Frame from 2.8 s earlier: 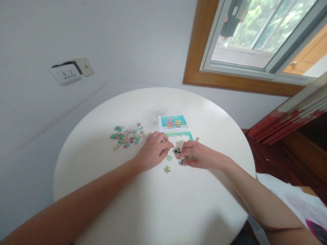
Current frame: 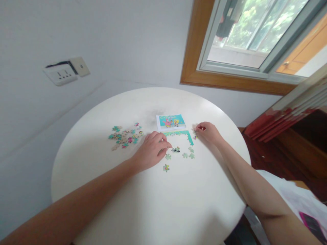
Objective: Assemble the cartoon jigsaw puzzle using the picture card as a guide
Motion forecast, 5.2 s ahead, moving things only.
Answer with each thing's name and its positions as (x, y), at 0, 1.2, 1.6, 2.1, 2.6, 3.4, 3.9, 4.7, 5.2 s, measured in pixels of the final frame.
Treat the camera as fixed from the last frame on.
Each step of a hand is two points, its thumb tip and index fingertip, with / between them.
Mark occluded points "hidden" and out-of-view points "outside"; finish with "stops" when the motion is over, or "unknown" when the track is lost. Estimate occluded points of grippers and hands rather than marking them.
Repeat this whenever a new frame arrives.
light green puzzle piece: (191, 149) (191, 149) (191, 149) (191, 149) (191, 149) (188, 149) (190, 141) (186, 139) (189, 139)
left hand: (166, 148)/(172, 148) (165, 148)/(171, 148) (166, 148)/(171, 148) (162, 146)/(171, 146) (157, 139)/(165, 137) (160, 141)/(167, 138) stops
right hand: (196, 129)/(196, 131) (192, 152)/(190, 151) (197, 153)/(193, 152) (194, 152)/(190, 151) (193, 152)/(186, 153) (193, 152)/(185, 152) (190, 141)/(185, 140) (186, 138)/(182, 134) (188, 137)/(191, 140)

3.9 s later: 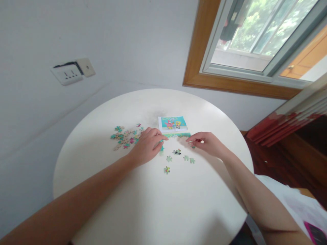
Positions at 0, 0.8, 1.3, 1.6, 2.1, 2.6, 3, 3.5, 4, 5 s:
light green puzzle piece: (192, 144) (188, 141) (191, 142) (191, 148) stops
green edge puzzle piece: (192, 161) (192, 161) (192, 161) (192, 161) (192, 161) (192, 161) (192, 161) (195, 160) (198, 157) (197, 149)
right hand: (192, 143)/(187, 143) (188, 140)/(183, 136) (190, 139)/(192, 142) (194, 148)/(194, 151) (197, 147)/(197, 149) (196, 153)/(192, 151) (197, 150)/(193, 150) (203, 158)/(193, 161) (205, 158)/(199, 160) (203, 151)/(198, 153)

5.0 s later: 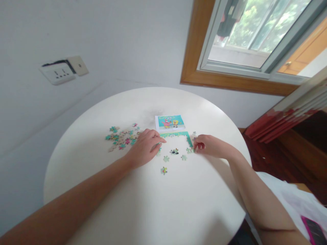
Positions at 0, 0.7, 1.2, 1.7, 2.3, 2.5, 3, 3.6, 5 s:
green edge puzzle piece: (195, 149) (194, 145) (192, 142) (193, 143) (196, 143) (195, 143) (194, 143) (190, 144) (189, 143)
left hand: (159, 144)/(165, 143) (158, 144)/(165, 143) (157, 143)/(164, 143) (158, 143)/(165, 142) (166, 152)/(178, 148) (187, 165)/(190, 153) (191, 164)/(192, 153) (190, 165)/(192, 154) (195, 165)/(192, 152)
right hand: (201, 150)/(196, 152) (197, 149)/(198, 147) (195, 146)/(193, 143) (195, 144)/(191, 141) (195, 145)/(196, 145) (195, 145)/(195, 144) (193, 145)/(192, 147) (192, 146)/(191, 148) (200, 146)/(188, 143)

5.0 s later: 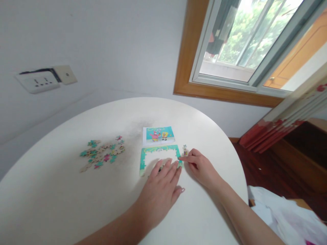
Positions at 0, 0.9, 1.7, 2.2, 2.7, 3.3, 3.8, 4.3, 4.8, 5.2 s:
light green puzzle piece: (150, 180) (150, 180) (150, 180) (150, 180) (152, 180) (160, 184) stops
left hand: (184, 187)/(182, 170) (182, 181)/(183, 170) (146, 162)/(155, 159) (144, 173)/(151, 172) (148, 181)/(151, 179) (154, 182)/(160, 181) (155, 185)/(158, 181) stops
right hand: (190, 163)/(178, 159) (191, 165)/(183, 168) (190, 165)/(181, 168) (190, 167)/(180, 170) (183, 174)/(173, 173) (170, 188)/(166, 175) (193, 158)/(190, 144) (195, 155)/(196, 139) stops

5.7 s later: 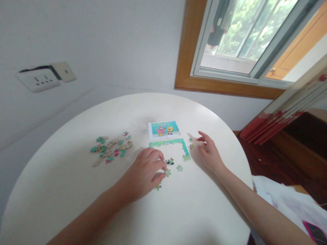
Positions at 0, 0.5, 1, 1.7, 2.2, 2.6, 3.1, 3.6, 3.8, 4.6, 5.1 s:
light green puzzle piece: (179, 167) (179, 167) (179, 167) (179, 167) (179, 169) (179, 171) (178, 175) (177, 176) (177, 175) (178, 175) (179, 170)
yellow and green puzzle piece: (158, 186) (158, 186) (158, 186) (158, 186) (158, 185) (161, 183) (172, 176) stops
left hand: (163, 173)/(165, 173) (159, 166)/(162, 167) (153, 163)/(162, 164) (151, 173)/(155, 172) (153, 185)/(155, 182) (157, 183)/(160, 180) (168, 179)/(170, 175) (169, 178)/(171, 174) (169, 179)/(171, 175) (165, 177)/(171, 176) (169, 180)/(172, 176)
right hand: (200, 148)/(198, 133) (197, 148)/(192, 141) (194, 150)/(190, 144) (186, 167)/(182, 165) (182, 173)/(179, 168) (181, 175)/(178, 171) (179, 180)/(177, 174) (178, 179)/(176, 175) (179, 180)/(176, 175) (180, 179)/(179, 173) (182, 170)/(175, 170)

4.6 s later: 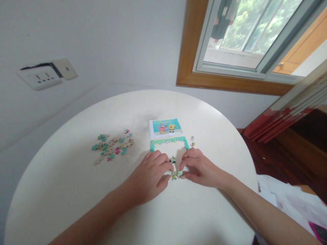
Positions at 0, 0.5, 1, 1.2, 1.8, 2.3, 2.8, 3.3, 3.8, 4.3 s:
light green puzzle piece: (179, 174) (181, 169) (182, 166) (181, 167) (183, 162) (184, 157) (181, 161) (184, 156) (193, 143) (196, 144)
left hand: (167, 175)/(173, 174) (171, 178)/(173, 174) (168, 166)/(172, 165) (170, 171)/(175, 169) (177, 174)/(176, 171) (174, 173)/(178, 173) (174, 166)/(177, 161) (173, 164)/(174, 165) (166, 162)/(166, 166) (164, 166)/(165, 170)
right hand: (182, 177)/(180, 172) (183, 169)/(176, 169) (185, 165)/(183, 164) (184, 166)/(181, 165) (187, 159)/(183, 160) (189, 155)/(182, 153) (186, 160)/(180, 158) (189, 157)/(182, 155) (197, 146)/(192, 142) (198, 146)/(194, 145)

